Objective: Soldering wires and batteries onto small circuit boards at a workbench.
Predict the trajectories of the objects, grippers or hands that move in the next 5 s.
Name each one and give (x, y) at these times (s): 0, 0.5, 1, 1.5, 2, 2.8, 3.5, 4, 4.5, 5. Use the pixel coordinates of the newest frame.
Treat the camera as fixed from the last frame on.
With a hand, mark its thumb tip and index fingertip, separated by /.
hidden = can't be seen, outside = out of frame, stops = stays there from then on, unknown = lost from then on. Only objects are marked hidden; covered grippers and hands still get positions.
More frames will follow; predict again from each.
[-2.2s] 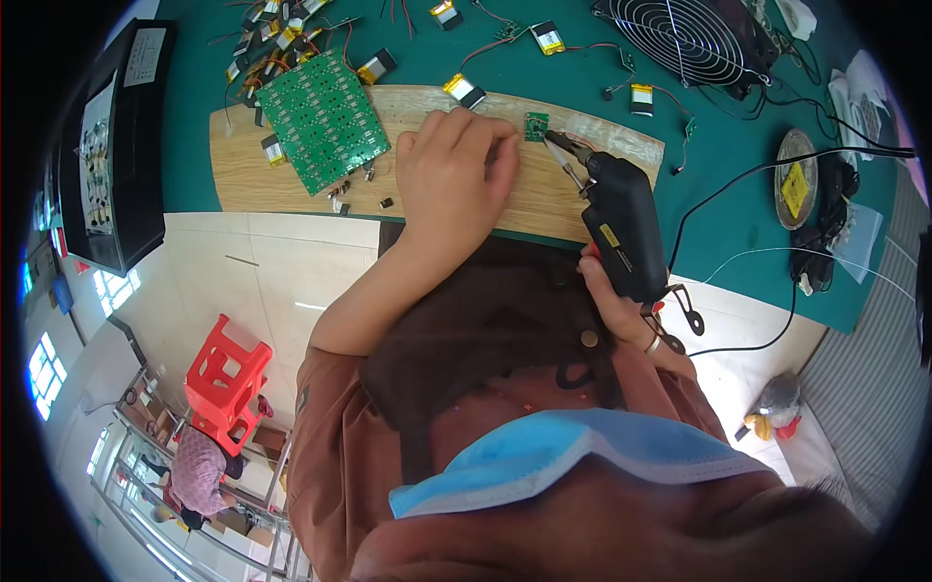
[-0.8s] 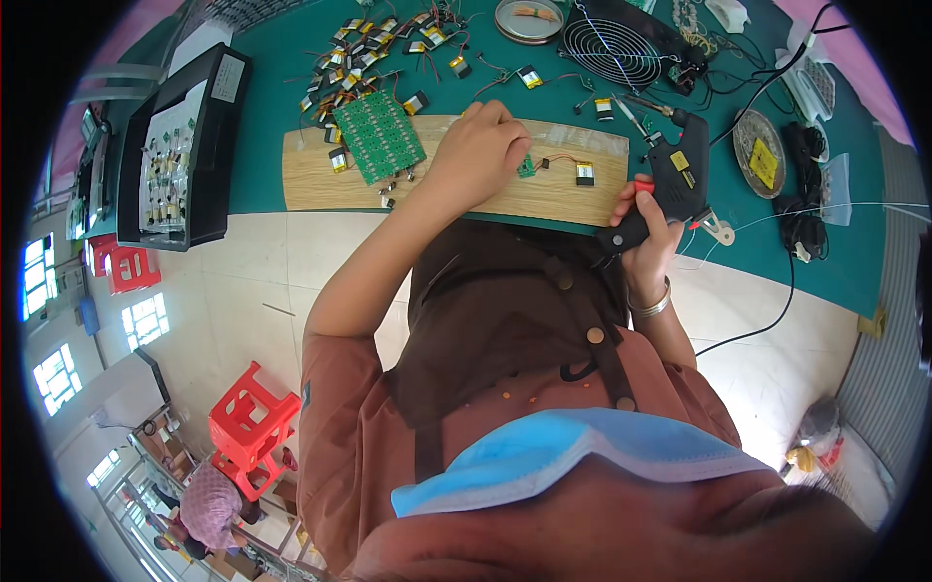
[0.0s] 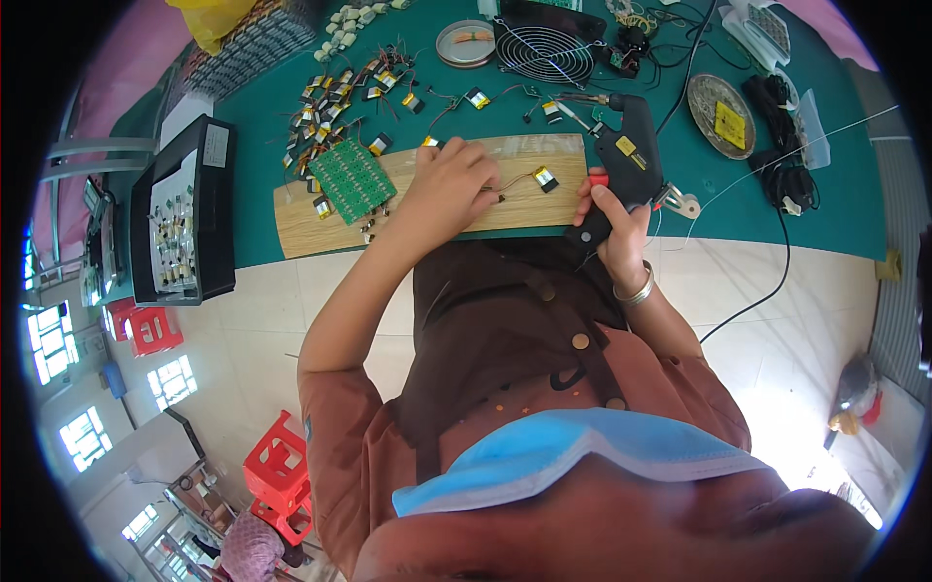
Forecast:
black soldering gun: (630, 153) (627, 153) (639, 154) (649, 153) (648, 151) (639, 160) (624, 167) (634, 174) stops
small circuit board with wired battery: (521, 179) (513, 180) (366, 122) (152, 156) (200, 156) hidden hidden hidden hidden hidden
small circuit board with wired battery: (412, 100) (412, 100) (412, 100) (412, 100) (412, 100) (412, 100) (411, 105) (500, 172) (509, 175) (511, 175)
left hand: (490, 200)/(488, 187) (478, 188)/(478, 184) (327, 117)/(327, 114) (137, 157)/(140, 156) (179, 161)/(183, 162) (349, 91)/(349, 84) (408, 88)/(406, 88) (484, 186)/(479, 183) (504, 168)/(511, 155) (503, 184)/(506, 177)

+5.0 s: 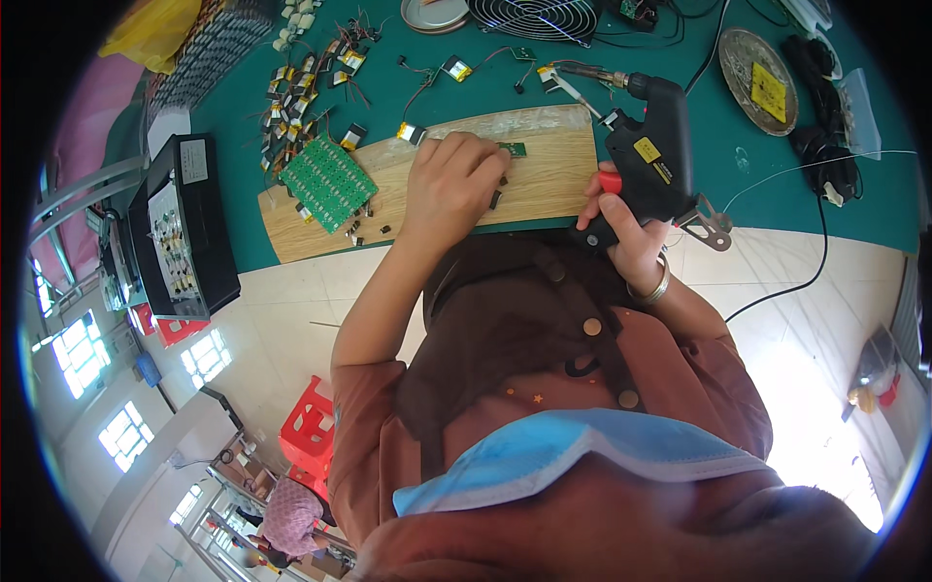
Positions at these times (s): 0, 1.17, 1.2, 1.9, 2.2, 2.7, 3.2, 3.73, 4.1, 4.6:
black soldering gun: (651, 156) (588, 153) (581, 154) (613, 153) (611, 151) (628, 155) (657, 157) (647, 145) (640, 144) (633, 141)
left hand: (498, 167)/(500, 161) (490, 147)/(480, 124) (489, 149)/(479, 127) (473, 164)/(477, 129) (446, 178)/(474, 156) (359, 138)/(379, 126) (338, 7)/(334, 10) (326, 49)/(329, 42) (329, 62)/(330, 56) (319, 19)/(304, 12)
right hand: (606, 198)/(603, 162) (562, 214)/(546, 177) (556, 216)/(538, 179) (574, 210)/(561, 167) (573, 207)/(563, 169) (590, 210)/(575, 168) (617, 210)/(605, 173) (610, 198)/(600, 164) (606, 197)/(595, 167) (602, 194)/(592, 163)

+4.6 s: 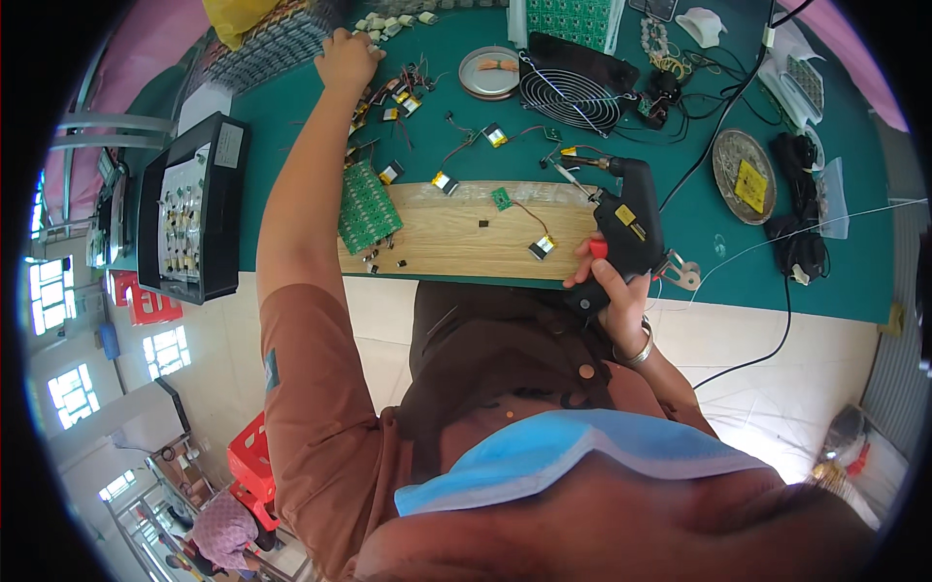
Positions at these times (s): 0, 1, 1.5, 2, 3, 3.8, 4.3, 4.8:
black soldering gun: (629, 221) (632, 240) (625, 241) (621, 250) (603, 265) (601, 262) (597, 265) (589, 270)
left hand: (378, 52)/(366, 41) (482, 248)/(480, 223) (483, 237)/(481, 217) (490, 230)/(488, 223) (494, 228)/(493, 220) (482, 234)/(479, 225) (488, 223)/(483, 220) (491, 225)/(485, 222)
right hand: (597, 263)/(592, 236) (594, 283)/(591, 250) (588, 283)/(586, 251) (585, 297)/(579, 269) (572, 312)/(568, 288) (568, 309)/(565, 283) (562, 311)/(565, 296) (561, 312)/(565, 296)

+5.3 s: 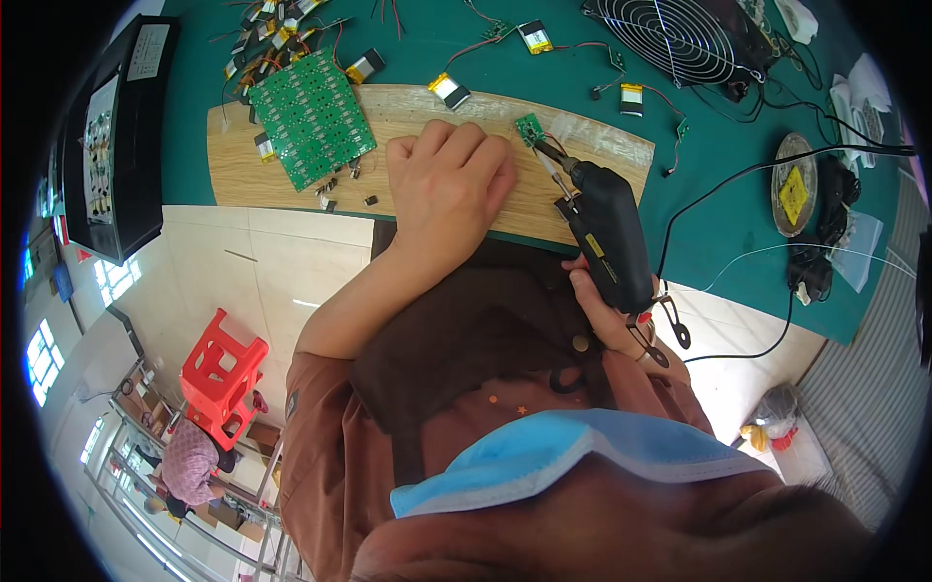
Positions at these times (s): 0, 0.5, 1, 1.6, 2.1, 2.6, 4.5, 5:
black soldering gun: (607, 234) (603, 232) (602, 231) (617, 229) (616, 236) (616, 231) (610, 229) (630, 225)
left hand: (500, 158)/(496, 163) (500, 160)/(496, 163) (501, 160)/(497, 162) (500, 156)/(496, 155) (501, 155)/(505, 141) (503, 160)/(503, 147) (508, 158)/(502, 157) (505, 158)/(501, 157)

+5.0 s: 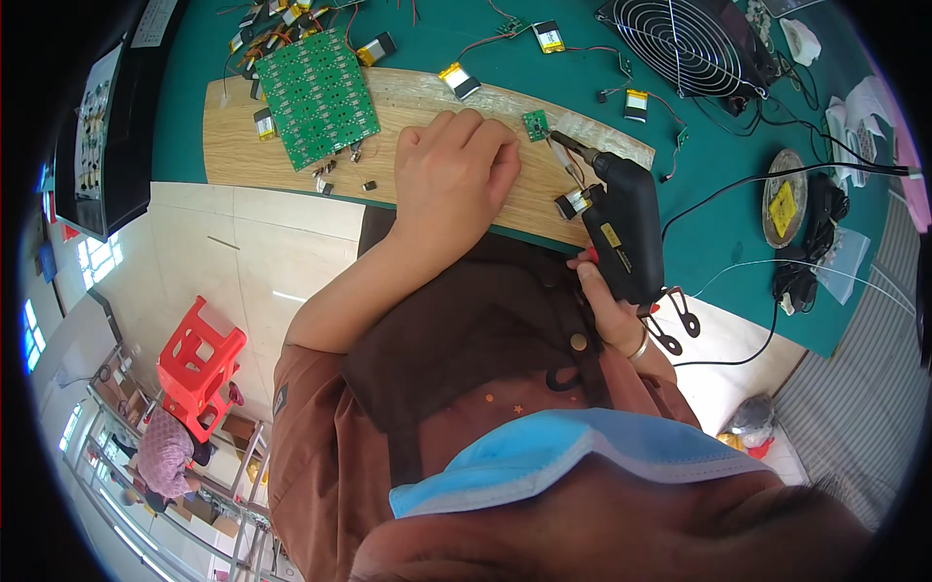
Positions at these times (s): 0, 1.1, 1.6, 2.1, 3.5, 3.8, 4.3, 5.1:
black soldering gun: (623, 228) (606, 230) (612, 230) (632, 231) (608, 236) stops

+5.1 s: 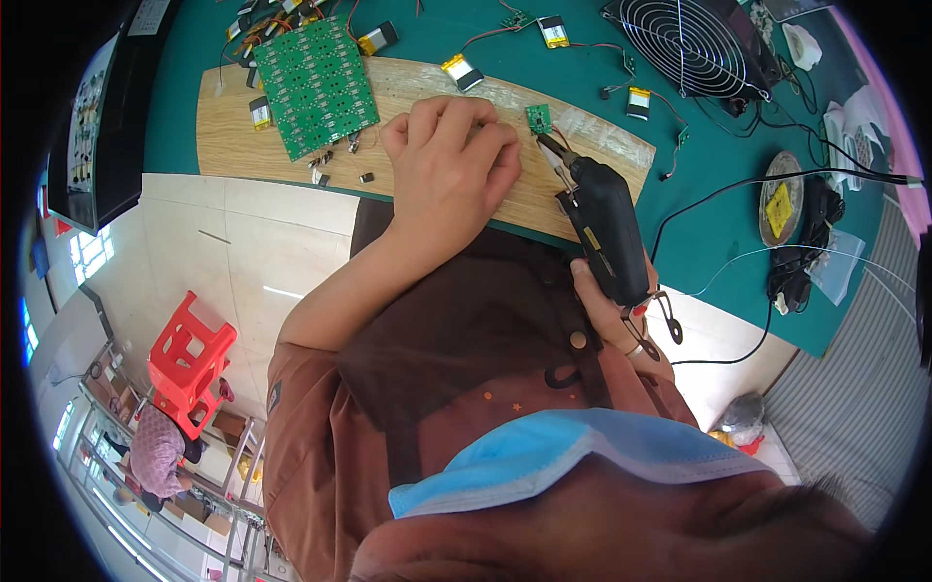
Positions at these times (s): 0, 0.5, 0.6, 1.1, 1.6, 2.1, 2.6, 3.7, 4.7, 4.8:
black soldering gun: (603, 230) (641, 229) (655, 228) (662, 221) (686, 219) (701, 224) (697, 224) (676, 217) (660, 212) (658, 210)
small circuit board with wired battery: (546, 131) (546, 131) (546, 131) (575, 163) (495, 92) hidden hidden hidden hidden hidden
small circuit board with wired battery: (463, 71) (463, 71) (463, 71) (463, 71) (463, 71) (463, 71) (463, 71) (463, 71) (501, 93) (507, 127)
left hand: (506, 150)/(507, 141) (504, 144)/(508, 131) (507, 121)/(517, 104) (531, 125)/(526, 118) (465, 67)/(454, 59) unknown
right hand: (577, 270)/(589, 238) (584, 268)/(590, 241) (592, 267)/(596, 235) (602, 257)/(612, 223) (629, 240)/(637, 206) (656, 244)/(653, 207) (651, 247)/(651, 210) (624, 243)/(632, 208) (605, 247)/(612, 211) (604, 246)/(612, 209)

